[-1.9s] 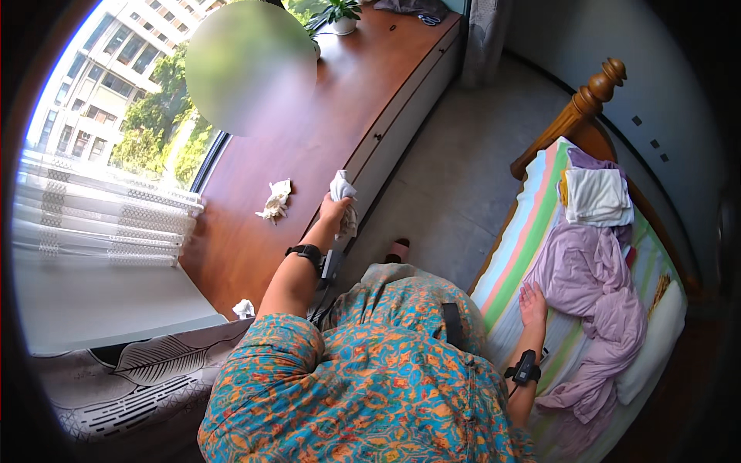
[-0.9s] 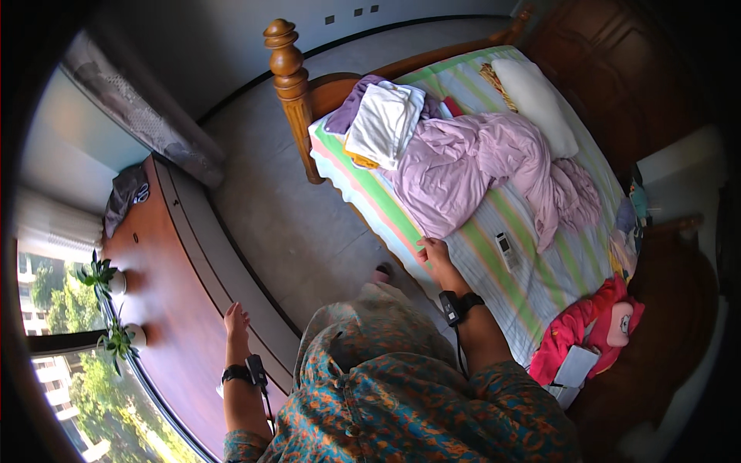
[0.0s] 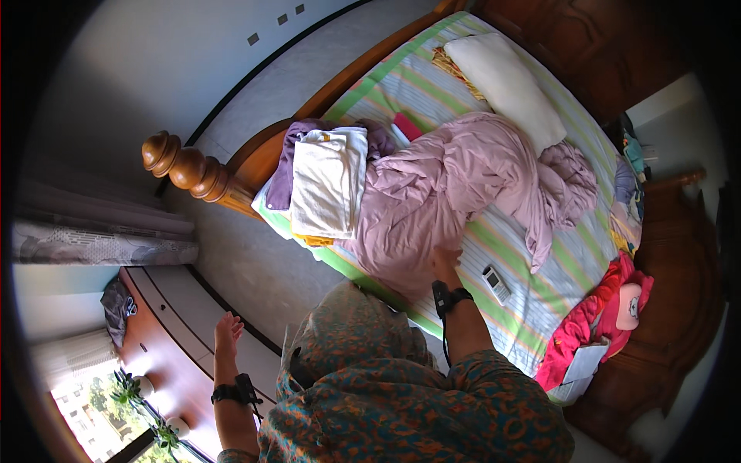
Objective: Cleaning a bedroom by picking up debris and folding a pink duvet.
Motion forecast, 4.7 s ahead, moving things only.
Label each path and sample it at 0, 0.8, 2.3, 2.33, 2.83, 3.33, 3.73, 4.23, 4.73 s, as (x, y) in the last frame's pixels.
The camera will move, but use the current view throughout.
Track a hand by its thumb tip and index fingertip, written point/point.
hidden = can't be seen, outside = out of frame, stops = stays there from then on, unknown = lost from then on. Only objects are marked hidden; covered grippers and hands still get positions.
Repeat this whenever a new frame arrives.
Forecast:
pink duvet: (457, 185) (399, 167) (299, 83) (297, 81) (271, 55) (330, 3) outside (364, 14) outside
left hand: (228, 315)/(232, 313) (171, 221)/(178, 222) (198, 82)/(205, 84) (201, 79)/(208, 81) (255, 64)/(269, 66) (328, 73)/(343, 78) (372, 78)/(386, 77) (292, 91)/(303, 103) (301, 49)/(315, 52)
right hand: (440, 245)/(453, 252) (392, 175)/(391, 186) (367, 19)/(361, 19) (365, 17)/(357, 18) (345, 24)/(340, 25) (347, 14)/(341, 16) (336, 62)/(340, 57) (267, 97)/(273, 117) (257, 53)/(265, 54)

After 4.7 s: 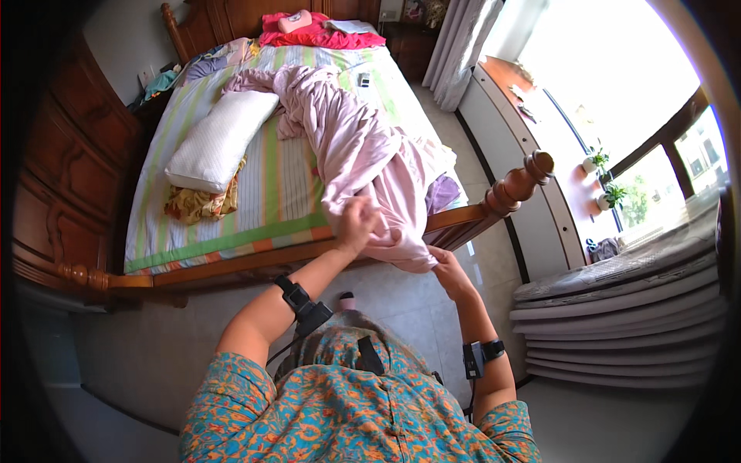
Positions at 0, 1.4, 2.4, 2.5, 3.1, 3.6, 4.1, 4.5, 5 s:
pink duvet: (365, 156) (279, 132) (308, 121) (304, 124) (322, 147) (228, 55) (243, 138) (254, 141) (270, 150)
left hand: (379, 213)/(369, 200) (278, 176)/(284, 179) (305, 175)/(306, 186) (298, 148)/(300, 154) (309, 114)/(309, 109) (151, 31)/(153, 27) (158, 179)/(162, 183) (149, 158)/(158, 164) (192, 155)/(184, 132)
right hand: (419, 261)/(411, 253) (303, 198)/(304, 200) (313, 190)/(317, 190) (308, 194)/(314, 197) (372, 203)/(374, 204) (329, 78)/(331, 65) (283, 161)/(286, 158) (279, 195)/(283, 189) (297, 209)/(313, 205)

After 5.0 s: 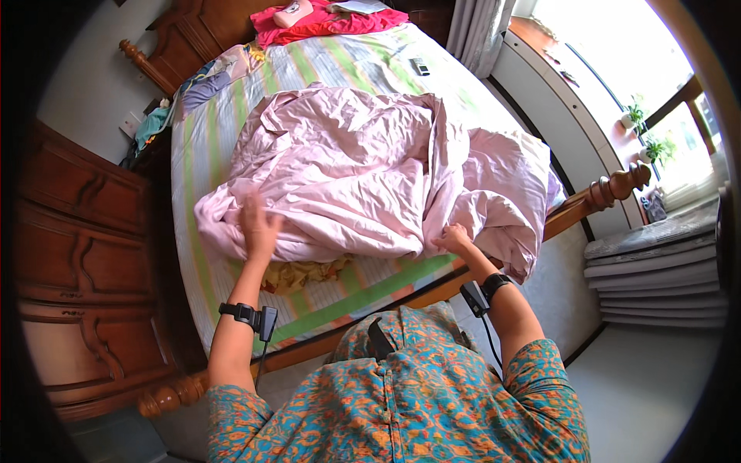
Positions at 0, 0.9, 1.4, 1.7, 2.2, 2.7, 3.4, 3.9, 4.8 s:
pink duvet: (370, 179) (378, 179) (358, 197) (351, 196) (353, 195) (354, 193) (365, 202) (351, 203) (338, 188)
left hand: (280, 218)/(257, 192) (137, 179)/(142, 169) (196, 242)/(193, 234) (250, 230)/(241, 218) (332, 259)/(329, 242) (365, 261)/(359, 233) (259, 208)/(256, 198) (234, 215)/(218, 194) (364, 253)/(383, 239)
right hand: (433, 245)/(444, 234) (515, 191)/(511, 192) (443, 223)/(439, 222) (398, 246)/(407, 215) (406, 242)/(415, 241) (380, 226)/(374, 224) (461, 239)/(464, 238) (442, 261)/(441, 261) (378, 266)/(372, 267)

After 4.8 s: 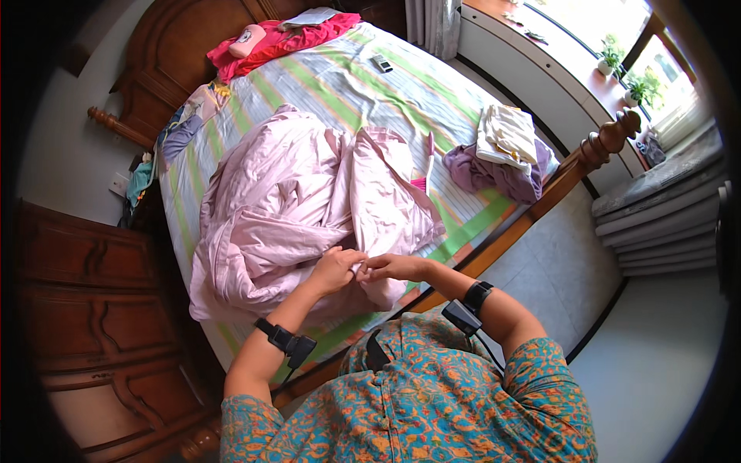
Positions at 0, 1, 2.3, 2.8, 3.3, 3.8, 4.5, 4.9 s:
pink duvet: (313, 214) (329, 220) (327, 243) (396, 271) (366, 315) (363, 364) (415, 341) (448, 365)
left hand: (354, 271)/(369, 253) (303, 247)/(301, 222) (399, 339)/(416, 314) (461, 342)/(455, 330) (442, 348)/(436, 341) (462, 386)/(456, 366) (462, 371)/(465, 365) (474, 398)/(482, 393)
right hand: (369, 283)/(364, 285) (480, 214)/(480, 197) (434, 217)/(427, 221) (537, 236)/(533, 224) (456, 383)/(456, 378) (479, 389)/(470, 382) (564, 334)/(557, 322) (571, 330)/(561, 322)

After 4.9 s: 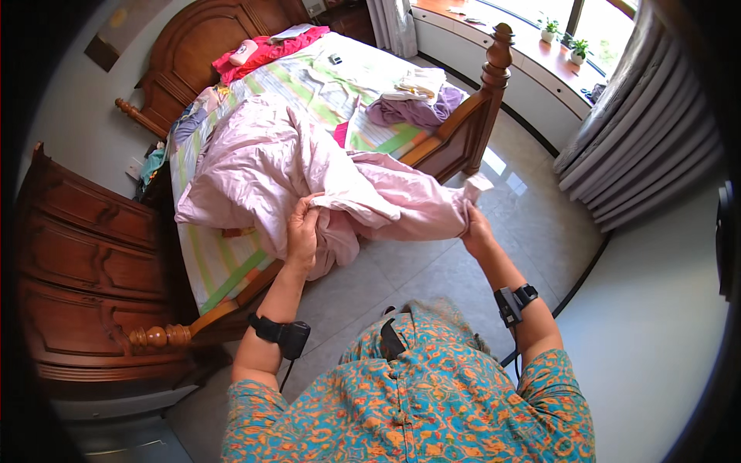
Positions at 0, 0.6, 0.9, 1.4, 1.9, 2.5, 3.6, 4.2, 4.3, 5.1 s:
pink duvet: (301, 179) (299, 178) (299, 181) (288, 191) (326, 194) (286, 197) (275, 207) (290, 170) (292, 169) (322, 165)
left hand: (318, 204)/(325, 200) (362, 183)/(371, 174) (364, 227)/(373, 227) (392, 251)/(405, 238) (353, 192)/(359, 182) (369, 213)/(384, 206) (288, 251)/(293, 247) (337, 175)/(342, 192) (339, 174)/(343, 191) (369, 140)/(369, 141)
right hand: (469, 202)/(459, 199) (400, 233)/(391, 235) (421, 187)/(401, 185) (386, 220)/(384, 215) (488, 196)/(485, 179) (426, 249)/(414, 235) (429, 146)/(422, 127) (510, 109)/(504, 104) (515, 111)/(508, 106) (574, 222)/(574, 215)

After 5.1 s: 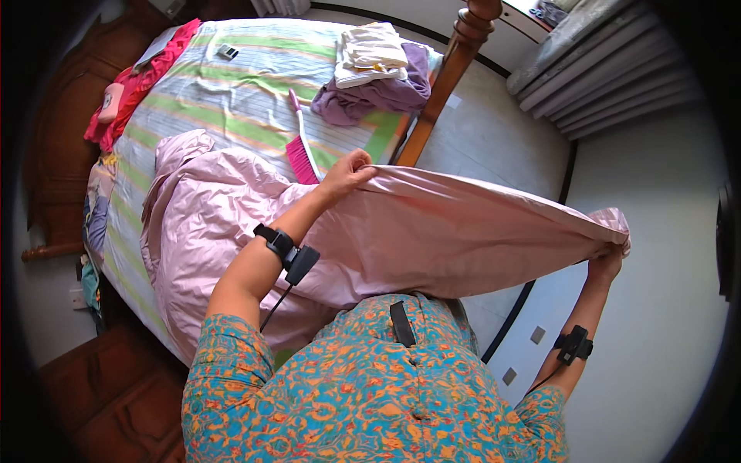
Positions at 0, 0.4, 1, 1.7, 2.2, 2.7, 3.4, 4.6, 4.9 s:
pink duvet: (330, 237) (331, 246) (334, 246) (160, 185) (207, 280) (210, 269) (272, 271) (286, 287) (287, 274)
white pillow: hidden hidden hidden hidden hidden hidden (199, 188) (199, 217) (199, 217)
left hand: (371, 172)/(368, 170) (354, 228)/(353, 225) (346, 204)/(342, 208) unknown
right hand: (621, 233)/(616, 219) (623, 278)/(617, 263) (626, 278)/(619, 264) outside outside (318, 253)/(278, 214) (461, 244)/(460, 225) (389, 211)/(382, 198) (411, 215)/(402, 202)

